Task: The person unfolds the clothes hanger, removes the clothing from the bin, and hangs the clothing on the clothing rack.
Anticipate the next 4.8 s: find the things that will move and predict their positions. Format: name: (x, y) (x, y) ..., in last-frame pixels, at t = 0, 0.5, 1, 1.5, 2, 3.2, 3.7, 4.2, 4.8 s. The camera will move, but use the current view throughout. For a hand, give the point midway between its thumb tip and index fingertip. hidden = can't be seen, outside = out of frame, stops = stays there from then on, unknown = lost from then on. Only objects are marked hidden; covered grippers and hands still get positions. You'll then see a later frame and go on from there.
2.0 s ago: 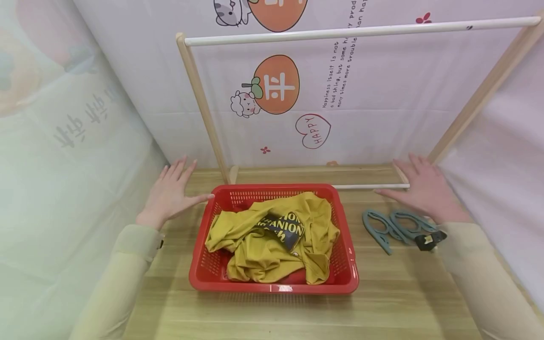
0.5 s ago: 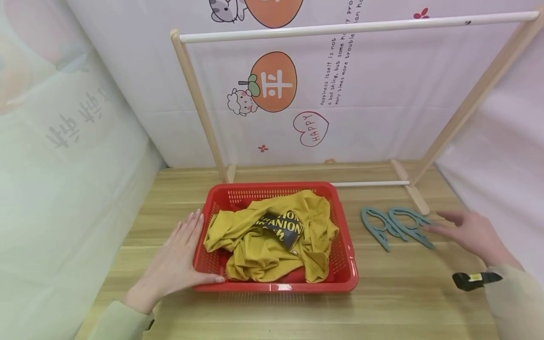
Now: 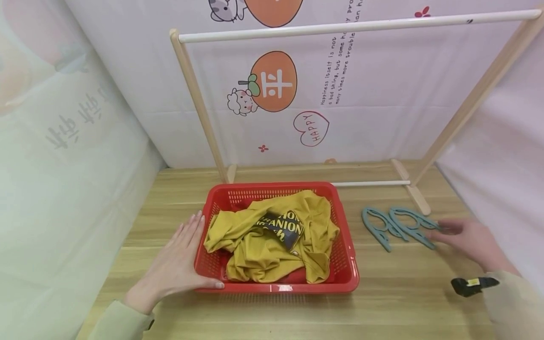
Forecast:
teal folding clothes hanger: (411, 223) (407, 226) (405, 225) (407, 220) (403, 200) (345, 178) (311, 177) (294, 177) (291, 175)
right hand: (438, 228) (428, 229) (427, 235) (426, 229) (421, 208) (364, 184) (330, 183) (314, 183) (312, 182)

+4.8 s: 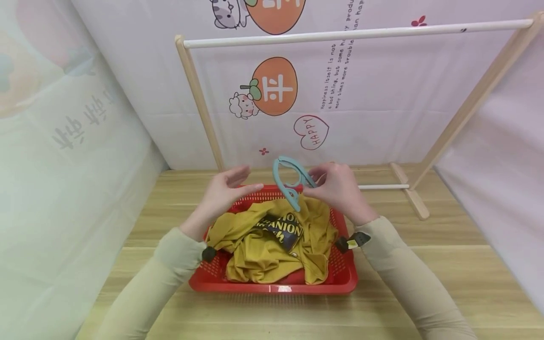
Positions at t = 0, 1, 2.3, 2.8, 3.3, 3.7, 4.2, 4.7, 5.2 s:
teal folding clothes hanger: (291, 178) (285, 178) (294, 193) (294, 197) (296, 202) (295, 205) (290, 199) (290, 178) (292, 165)
left hand: (261, 175) (282, 180) (283, 181) (290, 185) (293, 189) (285, 187) (268, 180) (258, 175) (256, 171)
right hand: (311, 184) (308, 178) (310, 191) (310, 188) (310, 192) (316, 189) (325, 180) (336, 163) (339, 159)

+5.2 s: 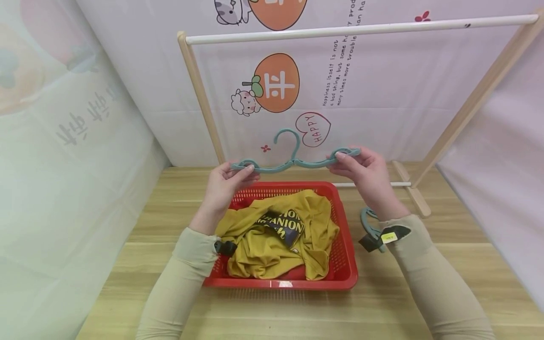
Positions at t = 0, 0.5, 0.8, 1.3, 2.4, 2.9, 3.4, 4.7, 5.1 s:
teal folding clothes hanger: (294, 161) (293, 146) (293, 147) (290, 151) (288, 157) (280, 155) (283, 157) (269, 139) (269, 140)
left hand: (258, 167) (260, 164) (265, 167) (271, 170) (266, 171) (259, 171) (261, 171) (250, 158) (250, 159)
right hand: (341, 156) (334, 164) (333, 165) (331, 168) (339, 167) (353, 159) (363, 154) (372, 160) (364, 157)

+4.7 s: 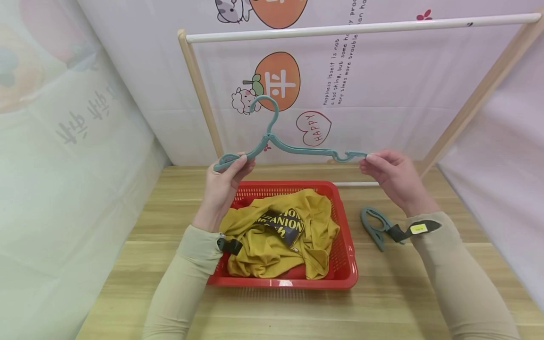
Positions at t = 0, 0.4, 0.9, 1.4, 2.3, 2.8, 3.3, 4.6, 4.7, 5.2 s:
teal folding clothes hanger: (269, 138) (270, 139) (276, 144) (277, 144) (280, 149) (281, 148) (283, 148) (282, 155) (283, 154) (289, 151)
left hand: (251, 157) (251, 158) (257, 161) (258, 162) (253, 164) (249, 160) (241, 152) (241, 146) (240, 145) (233, 142)
right hand: (373, 159) (365, 156) (345, 163) (344, 167) (348, 171) (350, 170) (350, 172) (350, 174) (351, 173) (357, 171)

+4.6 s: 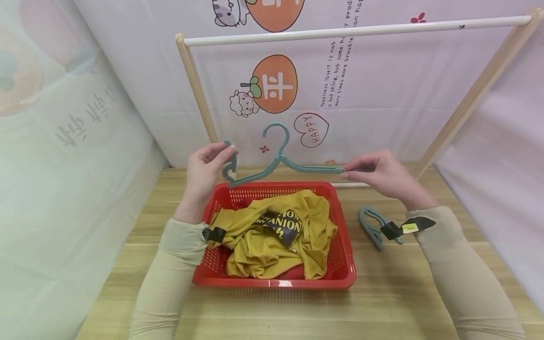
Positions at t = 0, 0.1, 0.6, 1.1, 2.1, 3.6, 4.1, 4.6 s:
teal folding clothes hanger: (280, 157) (281, 156) (286, 153) (292, 147) (303, 133) (309, 134) (321, 142) (329, 148)
left hand: (239, 148) (238, 147) (232, 144) (222, 144) (213, 149) (215, 166) (224, 168) (229, 169)
right hand: (348, 175) (348, 174) (354, 172) (360, 169) (368, 163) (370, 164) (352, 158) (332, 155)

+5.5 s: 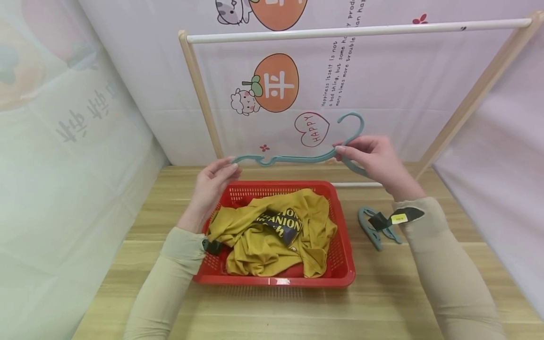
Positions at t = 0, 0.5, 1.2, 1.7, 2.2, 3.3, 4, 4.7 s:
teal folding clothes hanger: (338, 150) (349, 151) (345, 153) (345, 155) (350, 154) (358, 157) stops
left hand: (241, 164) (256, 180) (258, 201) (258, 204) (257, 188) (251, 169) (253, 184) (255, 193)
right hand: (341, 149) (352, 152) (348, 152) (348, 154) (353, 153) (363, 157) stops

